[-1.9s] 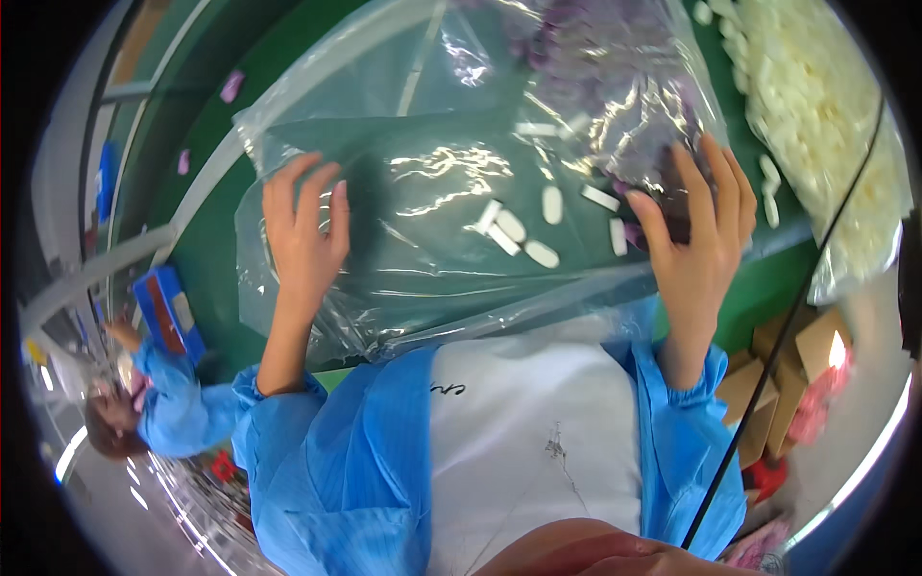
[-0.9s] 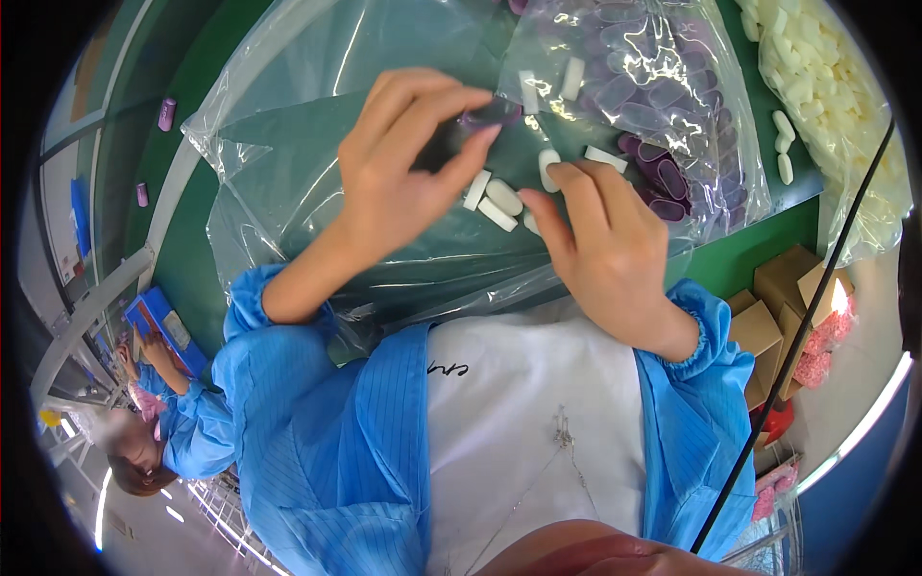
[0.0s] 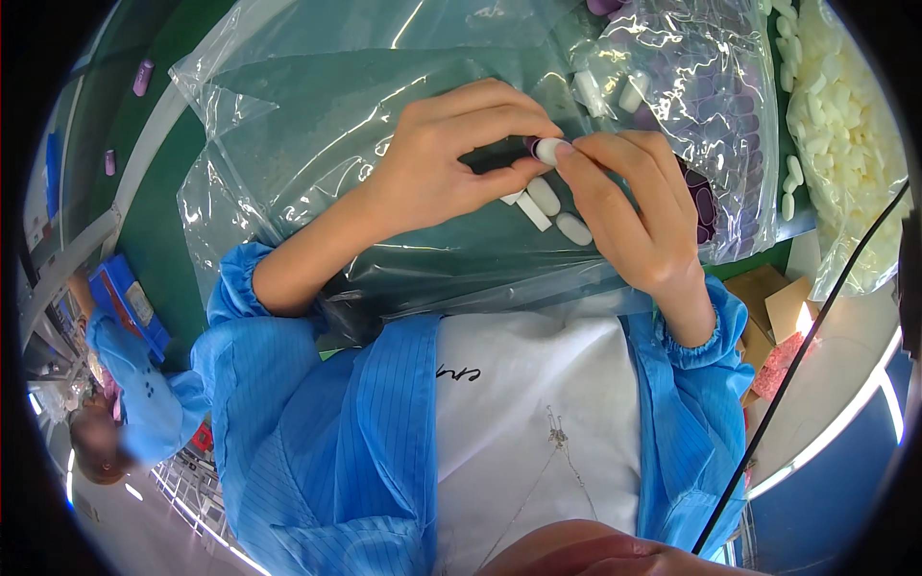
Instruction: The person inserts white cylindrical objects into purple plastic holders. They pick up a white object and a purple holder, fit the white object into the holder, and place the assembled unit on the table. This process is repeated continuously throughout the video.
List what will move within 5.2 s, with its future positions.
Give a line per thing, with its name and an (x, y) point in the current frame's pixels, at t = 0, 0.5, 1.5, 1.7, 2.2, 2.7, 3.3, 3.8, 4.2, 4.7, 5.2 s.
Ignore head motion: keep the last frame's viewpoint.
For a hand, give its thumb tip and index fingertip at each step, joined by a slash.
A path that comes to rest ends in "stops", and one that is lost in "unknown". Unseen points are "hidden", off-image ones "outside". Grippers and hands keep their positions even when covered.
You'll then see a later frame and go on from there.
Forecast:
purple plastic holder: (536, 145) (533, 146) (307, 1) (177, 1) (198, 2) (610, 189) (625, 218) (159, 40) (160, 25) stops
white oval insert: (589, 92) (589, 92) (589, 92) (589, 92) (589, 92) (589, 92) (589, 92) (589, 92) (576, 147) (586, 155) (598, 174)
left hand: (528, 165)/(549, 131) (528, 163)/(548, 133) (258, 17)/outside (169, 3)/outside outside (494, 162)/(523, 79) (531, 186)/(561, 124) (163, 41)/(157, 25) (537, 63)/(539, 50) outside (540, 174)/(553, 142)
right hand: (576, 192)/(571, 143) (573, 186)/(566, 146) (651, 182)/(675, 154) (588, 172)/(599, 146) (569, 129)/(589, 96) (550, 157)/(552, 71) (552, 172)/(555, 98) (580, 170)/(591, 138) (571, 162)/(580, 146) (565, 167)/(586, 157) (591, 190)/(599, 170)

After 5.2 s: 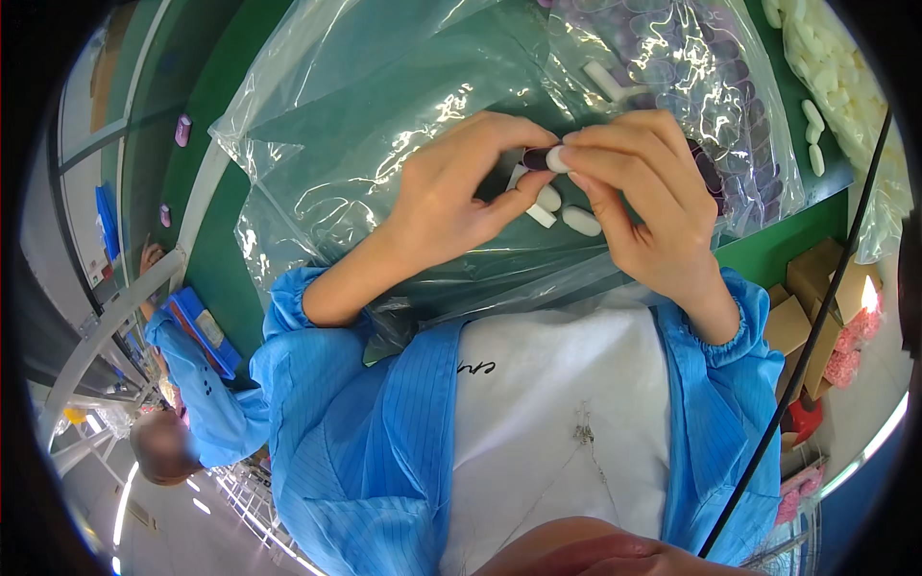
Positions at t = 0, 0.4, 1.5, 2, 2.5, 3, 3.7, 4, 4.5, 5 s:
purple plastic holder: (537, 158) (517, 156) (545, 155) (551, 157) (221, 75) (201, 94) (174, 181) stops
purple plastic holder: hidden hidden hidden hidden hidden hidden (553, 133) (571, 157) (567, 147) (568, 145)
white oval insert: (559, 158) (521, 157) (543, 164) (547, 163) (199, 77) (204, 80) hidden hidden hidden hidden
white oval insert: (581, 220) (581, 220) (581, 220) (581, 220) (581, 220) (581, 220) (576, 216) (601, 178) (552, 240) (555, 221)
left hand: (538, 171)/(535, 139) (538, 169)/(519, 114) (546, 178)/(550, 156) (539, 178)/(540, 158) (222, 86)/(199, 73) (194, 93)/(197, 65) (546, 150)/(557, 107) (558, 172)/(573, 135) (560, 161)/(566, 125) (557, 162)/(566, 126)
right hand: (582, 177)/(574, 155) (569, 184)/(549, 153) (563, 183)/(574, 154) (581, 190)/(577, 157) (675, 219)/(693, 195) (707, 214)/(717, 200) (602, 238)/(598, 205) (618, 195)/(613, 176) (590, 266)/(579, 238) (581, 232)/(570, 220)

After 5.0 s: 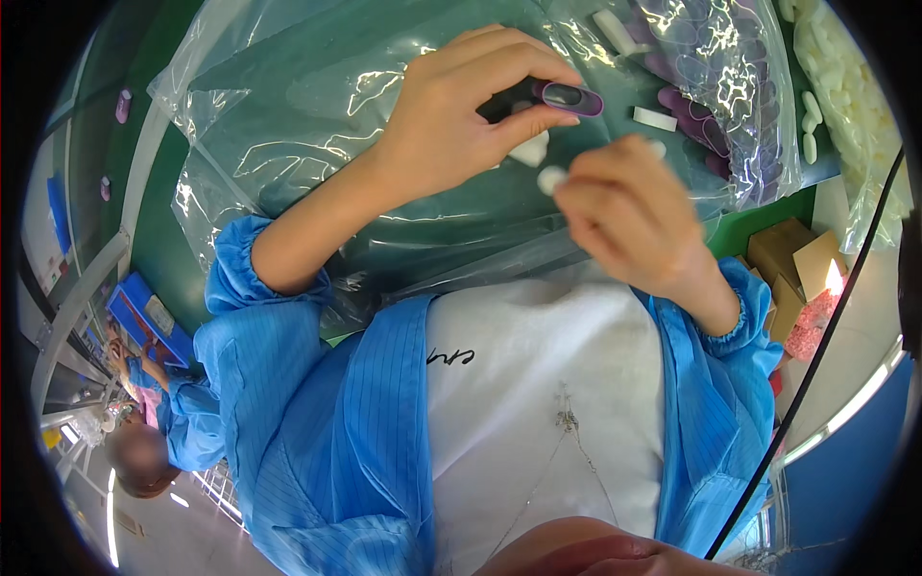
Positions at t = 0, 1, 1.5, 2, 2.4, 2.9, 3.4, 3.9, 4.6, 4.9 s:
purple plastic holder: (571, 98) (552, 98) (554, 103) (570, 124) (563, 37) (616, 114) (633, 149) (626, 143) outside outside
white oval insert: (553, 180) (567, 103) (571, 109) (576, 125) (586, 128) (600, 134) (619, 141) (607, 137) outside hidden
left hand: (554, 115)/(573, 77) (557, 121)/(577, 84) (562, 133)/(579, 93) (558, 138)/(579, 105) (543, 56)/(543, 12) (575, 152)/(568, 72) (595, 183)/(600, 117) (599, 181)/(597, 117) outside outside
right hand: (578, 194)/(572, 180) (583, 127)/(588, 96) (613, 150)/(602, 104) (616, 167)/(602, 127) (588, 134)/(604, 102) (592, 184)/(590, 116) (610, 204)/(582, 137) (639, 198)/(588, 120) (718, 169)/(697, 109) (784, 173)/(773, 129)

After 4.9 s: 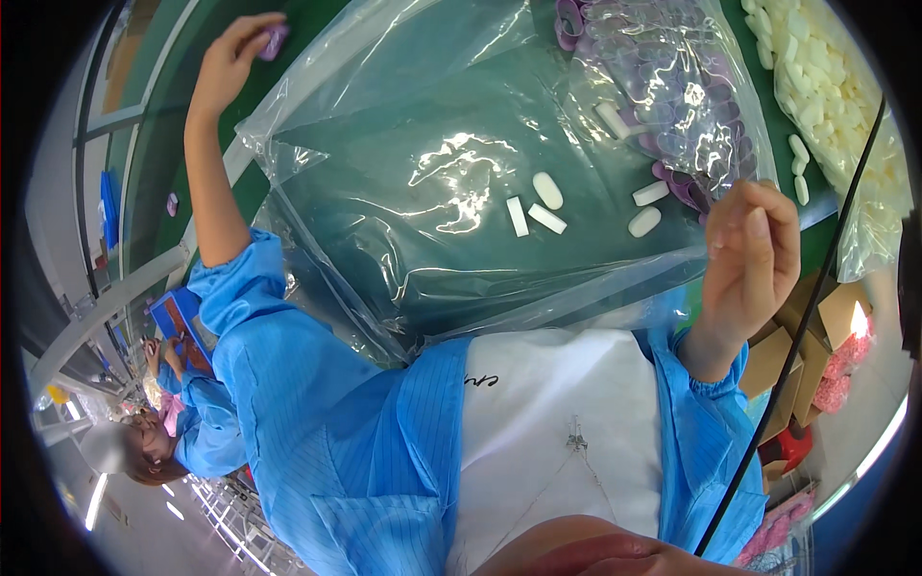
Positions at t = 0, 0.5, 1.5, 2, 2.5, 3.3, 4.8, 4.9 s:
purple plastic holder: (272, 40) (198, 180) stops
purple plastic holder: hidden hidden (561, 194) (536, 189) (540, 186) (544, 186) hidden hidden
white oval insert: (547, 190) (547, 190) (594, 197) (552, 194) (560, 195) (556, 194) hidden hidden
left hand: (261, 35)/(274, 11) (493, 107)/(508, 89) (542, 192)/(583, 155) (548, 202)/(572, 147) (551, 203)/(570, 157) (554, 201)/(571, 164) (299, 3)/outside outside
right hand: (748, 215)/(735, 179) (575, 229)/(579, 203) (590, 207)/(592, 187) (576, 219)/(566, 191) (593, 220)/(584, 185) (589, 228)/(569, 188) (598, 214)/(577, 199) (588, 222)/(566, 205)

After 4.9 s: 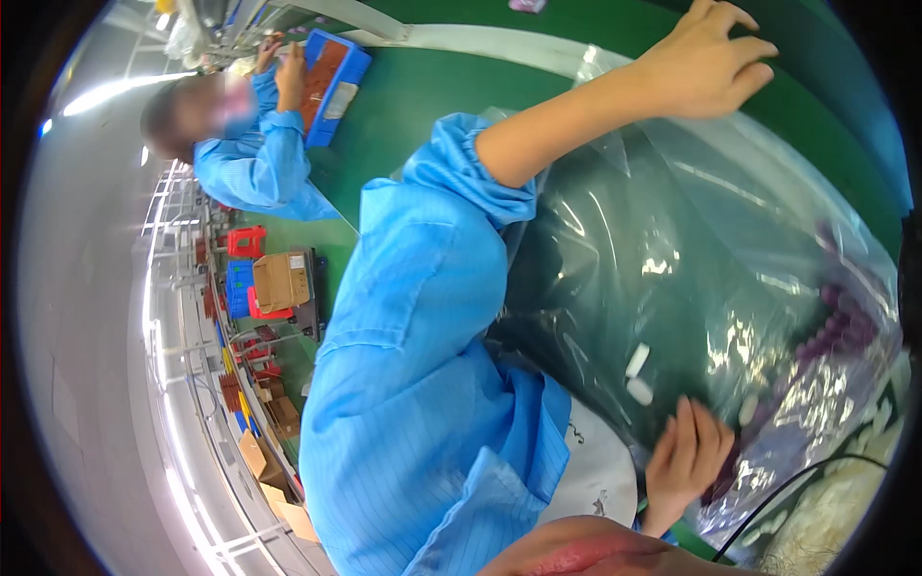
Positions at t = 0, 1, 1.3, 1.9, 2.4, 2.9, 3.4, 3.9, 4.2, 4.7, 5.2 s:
purple plastic holder: hidden hidden hidden (689, 409) (693, 412) (692, 412) (689, 413) (731, 101) (706, 55) (744, 113) (744, 113)
white oval insert: (640, 390) (699, 394) (705, 389) (687, 415) (688, 419) (685, 415) (680, 413) (716, 152) (690, 33) hidden hidden
white oval insert: (637, 360) (637, 360) (637, 360) (637, 360) (637, 360) (637, 360) (637, 360) (637, 360) (637, 360) (676, 353) (713, 345)
left hand: (758, 75)/(765, 44) (812, 273)/(831, 265) (816, 282)/(833, 269) (670, 397)/(694, 403) (668, 397)/(695, 404) (666, 397)/(694, 405) (665, 400)/(690, 406) (717, 70)/(723, 57) (696, 23)/(714, 12) (792, 295)/(805, 285) (827, 230)/(843, 186)
right hand: (677, 419)/(685, 400) (684, 414)/(706, 393) (690, 407)/(709, 393) (674, 432)/(693, 426) (677, 436)/(704, 429) (669, 443)/(693, 425) (673, 439)/(694, 425) (674, 426)/(698, 419) (667, 402)/(689, 384) (689, 385)/(715, 358) (706, 392)/(729, 367)

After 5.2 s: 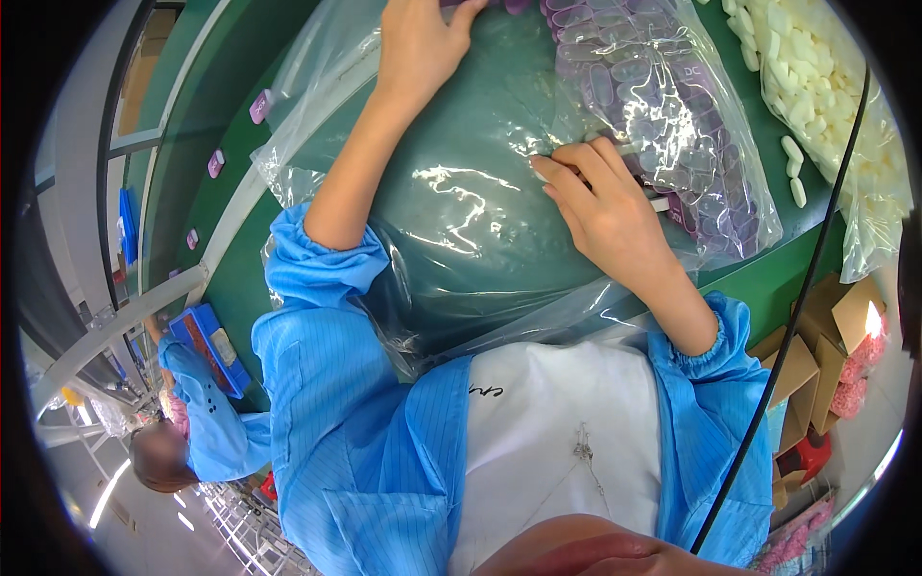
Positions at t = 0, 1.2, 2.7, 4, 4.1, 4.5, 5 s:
purple plastic holder: hidden (513, 197) (531, 205) (268, 95) stops
white oval insert: (539, 168) (544, 199) (554, 209) hidden hidden hidden hidden
white oval insert: (599, 149) (599, 149) (599, 149) (587, 152) (583, 154) (578, 196) (542, 207)
left hand: (466, 6)/outside (552, 212)/(561, 186) (556, 221)/(565, 197) (498, 5)/outside outside (527, 196)/(536, 170) (536, 222)/(548, 195)
right hand: (569, 197)/(544, 163) (573, 224)/(561, 196) (586, 238)/(568, 202) (592, 174)/(592, 168) (591, 177)/(591, 170) (585, 211)/(587, 193) (565, 233)/(551, 204)

